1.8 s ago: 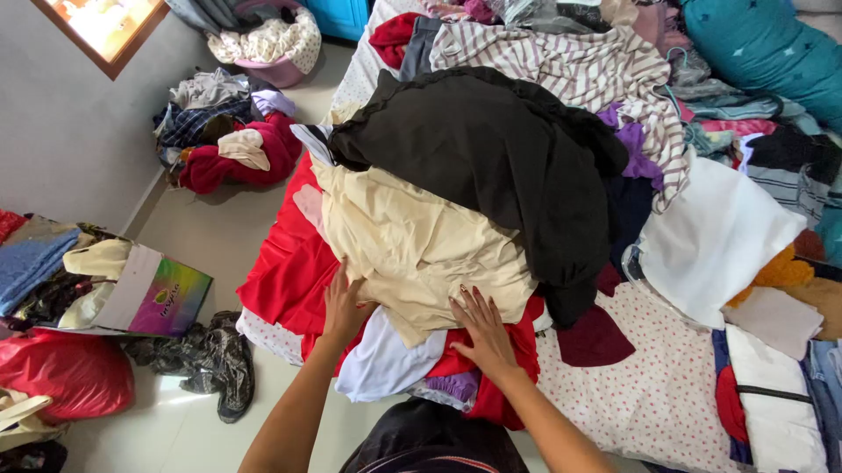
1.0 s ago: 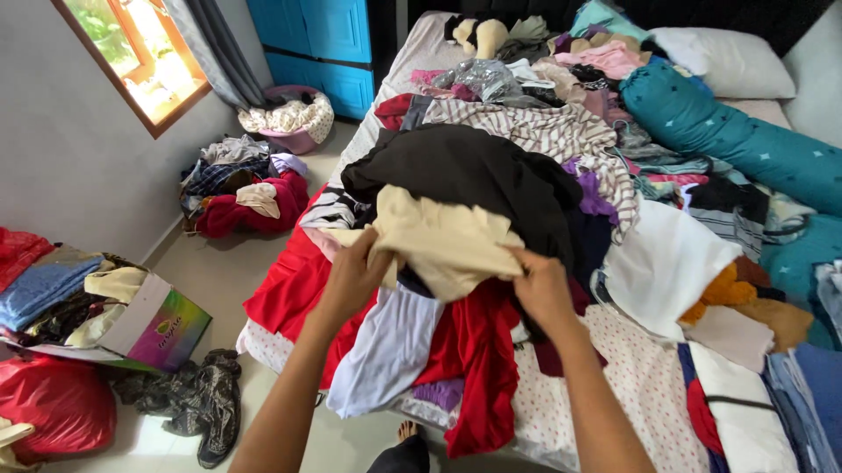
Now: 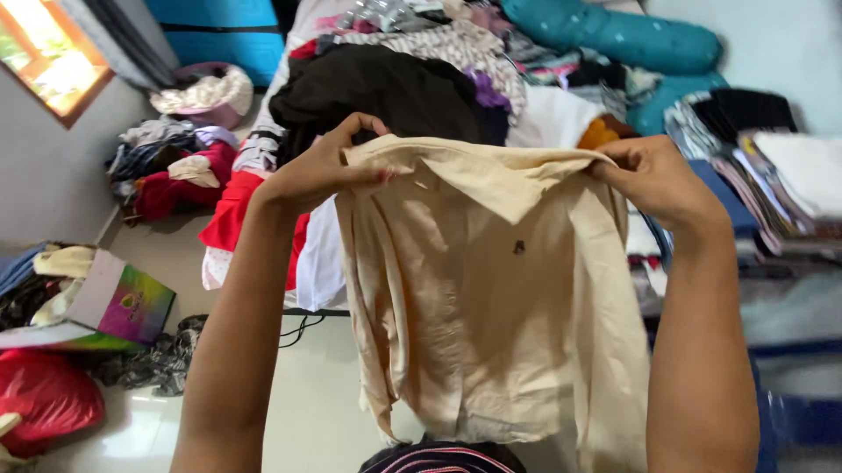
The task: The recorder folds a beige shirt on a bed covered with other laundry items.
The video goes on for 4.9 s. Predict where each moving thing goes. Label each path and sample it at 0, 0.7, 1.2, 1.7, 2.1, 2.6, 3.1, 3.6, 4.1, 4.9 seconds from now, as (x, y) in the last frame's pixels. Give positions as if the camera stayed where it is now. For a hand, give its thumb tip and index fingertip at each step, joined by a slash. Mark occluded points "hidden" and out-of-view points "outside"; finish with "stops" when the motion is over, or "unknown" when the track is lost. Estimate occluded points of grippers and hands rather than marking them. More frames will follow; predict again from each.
beige button-up shirt: (480, 276) (467, 176) (417, 124) (378, 104) (382, 156) (385, 152) (395, 147) (392, 144) (385, 93) (400, 129)
black garment: (382, 92) (382, 92) (382, 92) (382, 92) (382, 92) (389, 48) (446, 91) (446, 85) (449, 37) (449, 37)
left hand: (390, 176)/(386, 140) (385, 96)/(379, 108) (330, 58)/(330, 46) (307, 21)/(290, 23) (312, 111)/(304, 119) (374, 139)/(350, 105) (388, 111)/(368, 88) (386, 109)/(373, 86) (388, 111)/(376, 86) (364, 71)/(350, 63)
right hand: (593, 168)/(584, 167) (565, 122)/(556, 131) (487, 61)/(483, 60) (449, 24)/(450, 23) (430, 101)/(442, 89) (404, 123)/(419, 102) (428, 123)/(430, 107) (424, 120)/(430, 109) (391, 100)/(398, 82) (440, 84)/(449, 77)

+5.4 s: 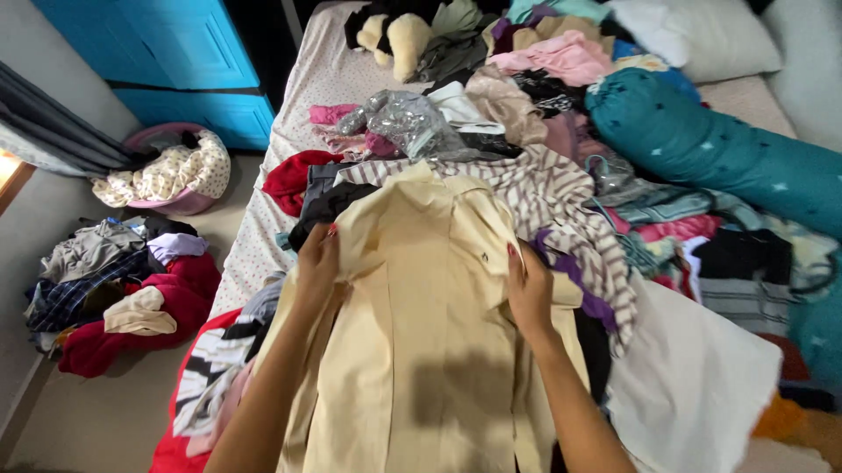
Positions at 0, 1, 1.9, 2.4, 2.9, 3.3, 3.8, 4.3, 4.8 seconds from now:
beige button-up shirt: (428, 335) outside outside outside outside outside outside (441, 395) (420, 359)
left hand: (333, 234)/(339, 235) outside outside outside outside (718, 343)/(711, 334) (607, 162)/(611, 139) (272, 339)/(273, 319) (349, 466)/(353, 443)
right hand: (515, 256)/(515, 242) outside outside outside outside outside outside outside outside/(394, 458)

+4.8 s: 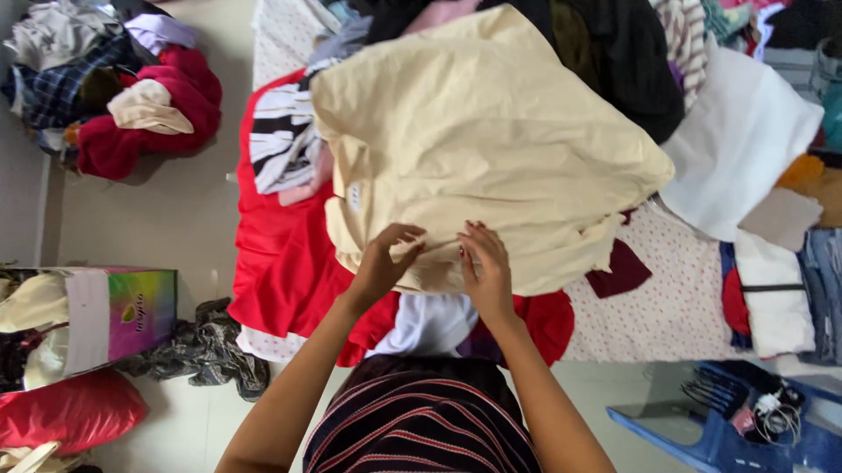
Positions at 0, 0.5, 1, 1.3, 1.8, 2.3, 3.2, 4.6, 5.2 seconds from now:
beige button-up shirt: (480, 151) (466, 158) (445, 170) (447, 163) (458, 168) (463, 179) (444, 193) (437, 173) (432, 164)
left hand: (418, 247)/(419, 230) (426, 279)/(433, 266) (438, 276)/(427, 245) (438, 270)/(433, 237) (454, 215)/(450, 181) (444, 38)/outside (333, 24)/(326, 31) (300, 51)/(286, 25) (299, 48)/(304, 28)
right hand: (466, 252)/(461, 235) (528, 268)/(526, 266) (524, 248)/(550, 246) (548, 247)/(550, 253) (583, 210)/(599, 197) (508, 57)/(511, 35) (540, 4)/(556, 7) (519, 93)/(522, 77) (548, 62)/(560, 52)

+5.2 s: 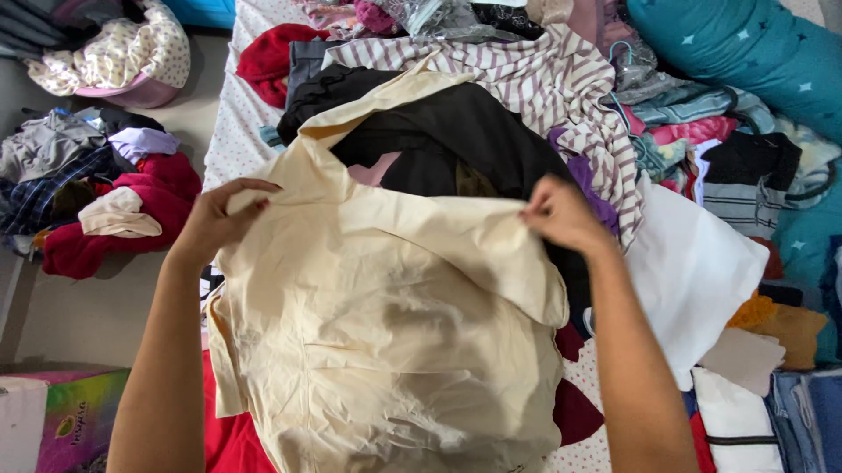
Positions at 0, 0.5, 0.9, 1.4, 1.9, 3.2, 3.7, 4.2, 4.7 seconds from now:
beige button-up shirt: (395, 322) (399, 315) (400, 300) (408, 302) (413, 318) (431, 329) (612, 336) (628, 428) (676, 405)
red and white garments: (230, 440) (230, 440) (230, 440) (230, 440) (230, 440) (230, 440) (230, 440) (230, 440) (365, 387)
left hand: (265, 207)/(272, 187) (238, 202)/(228, 207) (224, 162)/(207, 187) (218, 193)/(229, 198) (201, 250)/(226, 235) (357, 300)/(344, 280) (685, 434)/(688, 387) (612, 414)/(608, 376) (378, 396)/(296, 377)
right hand: (521, 217)/(534, 208) (539, 189)/(546, 169) (554, 158)/(564, 152) (578, 162)/(582, 158) (626, 177)/(614, 188) (467, 258)/(481, 251) outside/(838, 464) (719, 422)/(756, 405) (428, 387)/(466, 328)

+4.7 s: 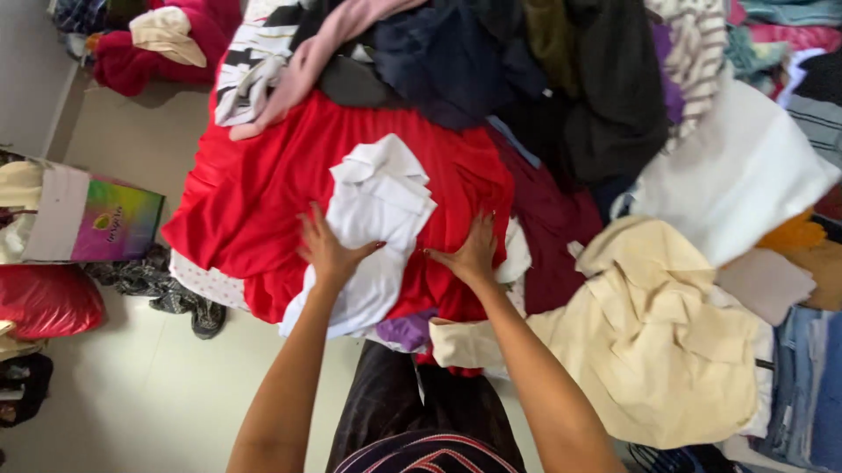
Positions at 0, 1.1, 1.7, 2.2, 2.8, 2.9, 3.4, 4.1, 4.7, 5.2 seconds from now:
red and white garments: (368, 223) outside outside stops
bundle of mixed clothes: hidden (417, 163) (417, 163) (382, 153) (431, 24) outside outside outside (428, 32) outside
left hand: (379, 246)/(305, 207) outside (356, 131)/(325, 119) (370, 214)/(362, 199) (423, 3)/outside outside outside (419, 27)/(417, 31) (428, 145)/(430, 139) outside
right hand: (429, 252)/(480, 203) outside (466, 187)/(480, 185) (451, 219)/(480, 219) (562, 59)/(558, 74) outside/(558, 14) outside (539, 50)/(534, 63) (459, 115)/(453, 128) outside

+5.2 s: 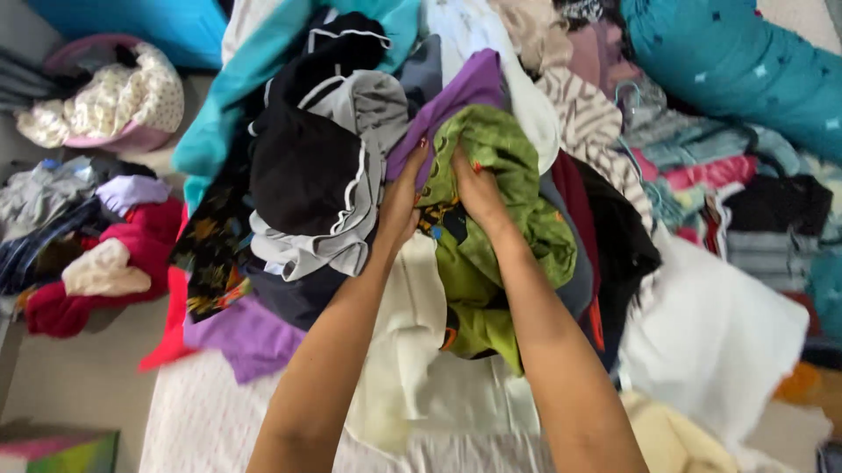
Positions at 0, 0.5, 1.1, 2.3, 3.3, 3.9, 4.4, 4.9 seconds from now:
beige button-up shirt: (671, 440) (671, 440) (671, 440) (671, 440) (671, 440) outside outside outside
bundle of mixed clothes: (395, 197) (388, 179) (417, 178) (412, 221) (450, 312) stops
left hand: (419, 149)/(428, 137) (445, 104)/(448, 95) (439, 132)/(441, 128) (381, 288)/(388, 295) outside/(559, 462) (488, 456)/(477, 438) outside outside
right hand: (459, 148)/(454, 136) (491, 110)/(490, 103) (544, 167)/(547, 146) (512, 294)/(534, 289) outside outside/(571, 469) outside outside

